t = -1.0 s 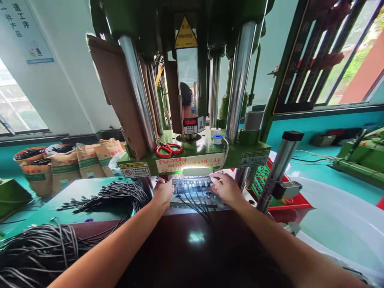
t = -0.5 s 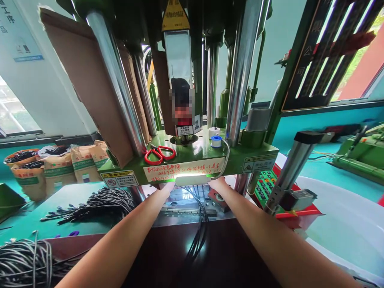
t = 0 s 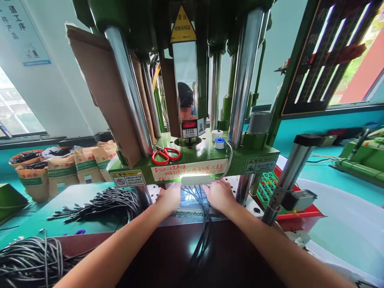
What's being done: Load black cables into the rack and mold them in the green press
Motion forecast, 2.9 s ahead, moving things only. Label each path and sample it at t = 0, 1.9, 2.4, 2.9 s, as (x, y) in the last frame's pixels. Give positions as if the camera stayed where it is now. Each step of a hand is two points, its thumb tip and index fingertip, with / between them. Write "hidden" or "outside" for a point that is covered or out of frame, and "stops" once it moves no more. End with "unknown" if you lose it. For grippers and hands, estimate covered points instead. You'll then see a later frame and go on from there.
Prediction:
metal rack with black cables: (192, 189) (196, 194) stops
right hand: (204, 185)/(207, 185) (196, 189)/(198, 188) (194, 189)/(195, 186) (200, 192)/(200, 190)

